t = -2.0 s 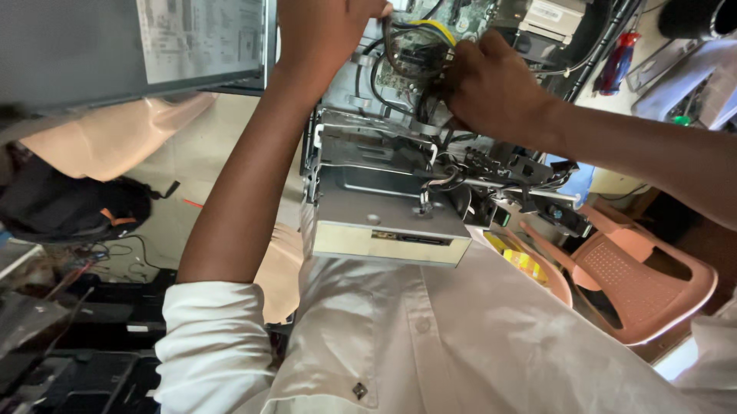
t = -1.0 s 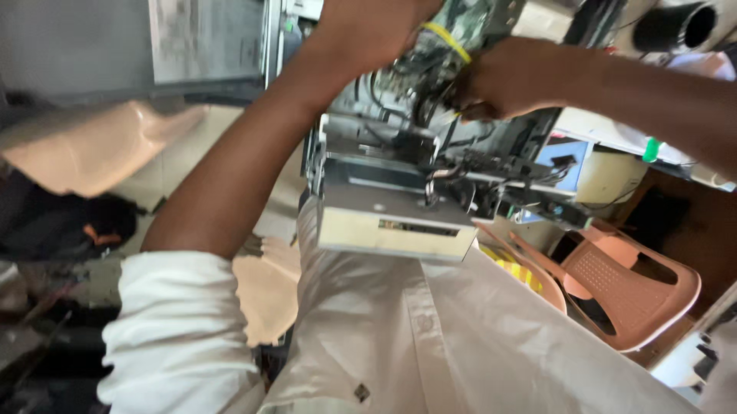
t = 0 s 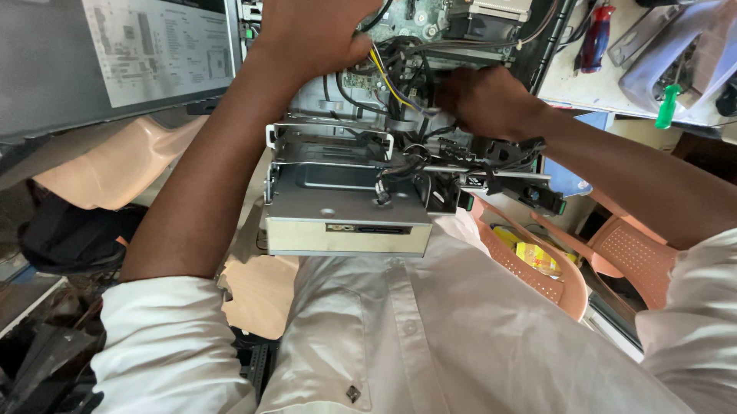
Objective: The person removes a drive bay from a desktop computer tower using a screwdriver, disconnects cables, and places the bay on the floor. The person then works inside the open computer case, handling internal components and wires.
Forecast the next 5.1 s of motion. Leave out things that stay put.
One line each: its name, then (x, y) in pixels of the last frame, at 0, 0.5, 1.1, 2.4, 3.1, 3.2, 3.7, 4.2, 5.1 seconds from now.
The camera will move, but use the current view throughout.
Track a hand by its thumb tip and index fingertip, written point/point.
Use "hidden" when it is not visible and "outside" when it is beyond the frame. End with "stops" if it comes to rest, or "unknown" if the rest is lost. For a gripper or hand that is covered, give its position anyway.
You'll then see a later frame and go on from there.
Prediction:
brown cable with white connectors: (484, 47) (484, 47) (478, 1) (472, 55) hidden hidden hidden hidden hidden
yellow and black cable bundle: (387, 78) (384, 77) (361, 55) stops
left hand: (360, 36)/(369, 8) (358, 35)/outside (363, 37)/outside outside outside outside outside outside outside
right hand: (459, 113)/(447, 98) (524, 79)/(513, 69) outside outside outside outside outside outside outside

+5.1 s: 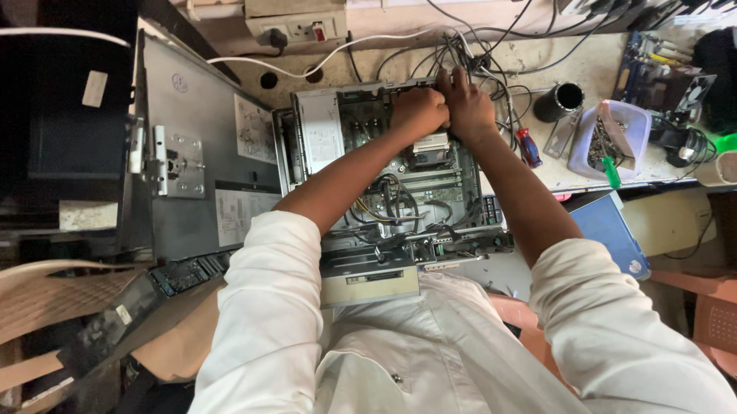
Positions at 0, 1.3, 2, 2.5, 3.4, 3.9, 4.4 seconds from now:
open desktop computer case: (391, 184) (391, 184) (391, 184) (344, 190) (318, 196) (333, 184) (327, 186)
brown cable with white connectors: hidden (243, 138) (218, 229) hidden hidden hidden hidden
left hand: (448, 112)/(440, 113) (259, 181)/(259, 190) (250, 266)/(252, 260) (281, 286)/(289, 274) (249, 228)/(255, 221) (251, 159)/(262, 159) (192, 236)/(196, 217)
right hand: (450, 107)/(447, 73) (459, 96)/(451, 76) (495, 176)/(502, 158) (382, 120)/(385, 81) (375, 137)/(384, 126) (402, 185)/(415, 184) (411, 185)/(423, 184)

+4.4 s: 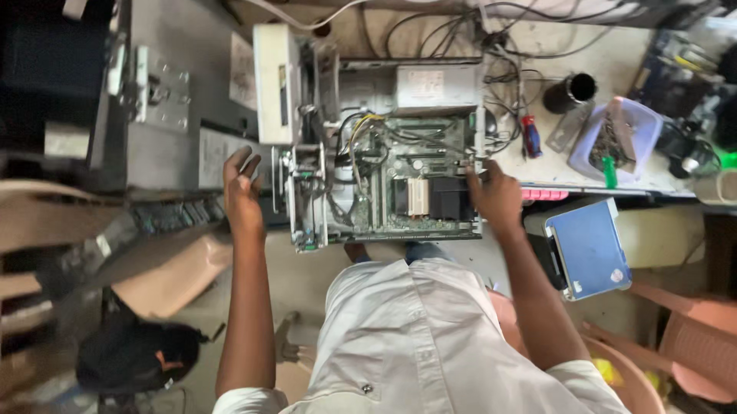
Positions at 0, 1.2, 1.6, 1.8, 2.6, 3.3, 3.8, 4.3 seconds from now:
open desktop computer case: (386, 152) (419, 304) stops
red and blue screwdriver: (530, 132) (580, 165) (617, 204) (585, 167) (546, 154) (544, 156) (542, 162) (542, 179)
left hand: (245, 177)/(243, 153) (462, 235)/(449, 192) (461, 237)/(459, 195) (456, 233)/(457, 190) (454, 178)/(453, 190) unknown
right hand: (479, 173)/(486, 174) (601, 196)/(616, 174) (601, 242)/(599, 212) (589, 203)/(590, 183) (559, 184)/(557, 161) (558, 182)/(552, 164) (567, 171)/(544, 182) (555, 205)/(545, 188)

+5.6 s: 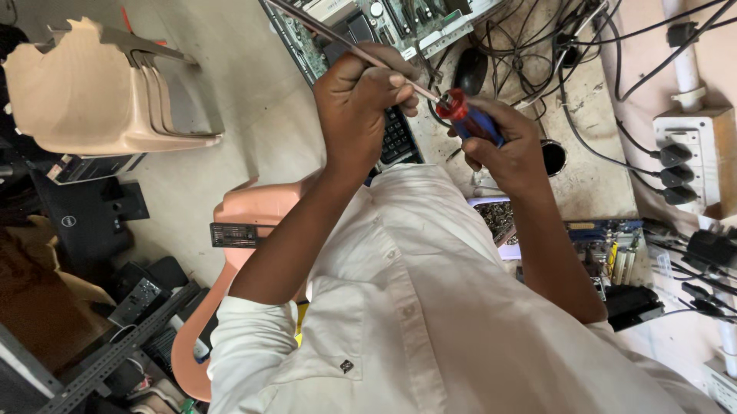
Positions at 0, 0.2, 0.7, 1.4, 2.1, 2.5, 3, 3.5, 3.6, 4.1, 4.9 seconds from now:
red and blue screwdriver: (457, 110) (459, 114) (446, 121) (448, 117) (514, 94) (507, 89) (505, 87) stops
left hand: (393, 73)/(402, 73) (382, 74)/(389, 76) (328, 40)/(363, 57) (422, 59)/(421, 54) (429, 66)/(424, 12) (414, 57)/(421, 12) stops
right hand: (467, 145)/(465, 104) (467, 148)/(464, 107) (456, 157)/(462, 115) (457, 146)/(458, 116) (510, 115)/(523, 98) (504, 107)/(513, 92) (503, 106)/(511, 90) (504, 106)/(511, 91) (504, 106)/(511, 90) (504, 104)/(510, 90) (511, 101)/(508, 89)

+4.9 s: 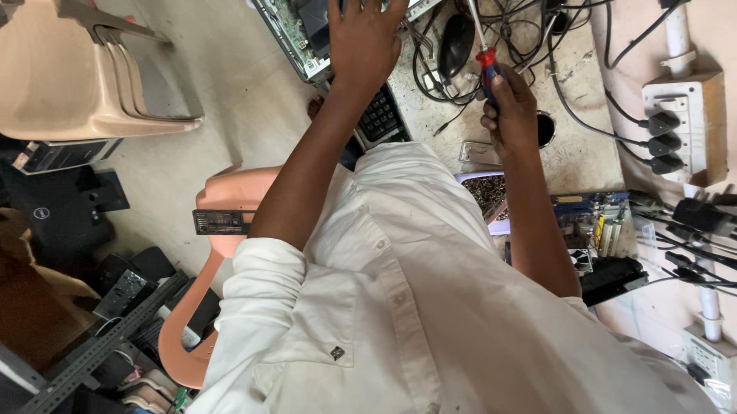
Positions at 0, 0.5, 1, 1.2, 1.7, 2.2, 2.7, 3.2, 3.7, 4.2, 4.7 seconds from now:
left hand: (393, 33)/outside (390, 31)/outside (386, 32)/outside (383, 34)/outside (386, 41)/(398, 3) (385, 41)/(396, 4) (384, 34)/outside stops
right hand: (498, 79)/(494, 66) (498, 77)/(496, 63) (496, 77)/(487, 72) (513, 66)/(492, 77) (503, 83)/(508, 61) (521, 67)/(510, 64) (518, 73)/(487, 89) (515, 77)/(495, 74) (505, 78)/(489, 66) (510, 62)/(480, 67) (499, 67)/(490, 62)

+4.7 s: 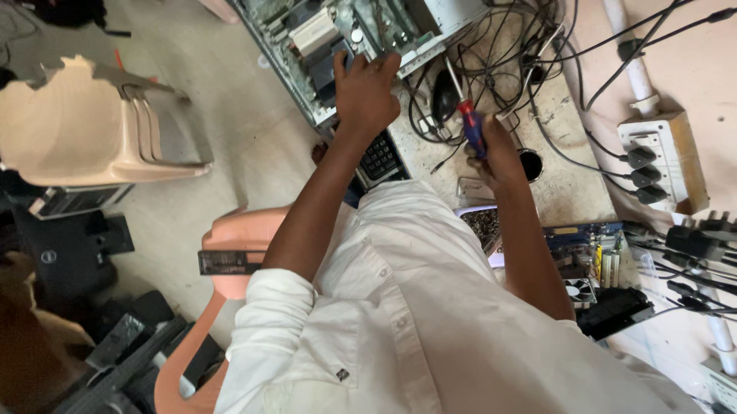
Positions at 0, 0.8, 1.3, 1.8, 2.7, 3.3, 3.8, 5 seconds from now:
red and blue screwdriver: (468, 113) (470, 152) stops
silver power supply unit: (454, 12) (454, 12) (454, 12) (454, 12) (454, 12) (454, 12) (454, 12) outside
left hand: (384, 94)/(391, 65) (387, 96)/(392, 63) (386, 95)/(389, 61) (385, 95)/(390, 57) (386, 94)/(391, 57) (385, 94)/(390, 60) (393, 92)/(391, 49) (350, 77)/(346, 36)
right hand: (486, 121)/(478, 117) (465, 59)/(460, 72) (446, 40)/(446, 46) (447, 37)/(446, 45) (446, 40)/(448, 47) (458, 49)/(462, 49) (471, 99)/(476, 96) outside

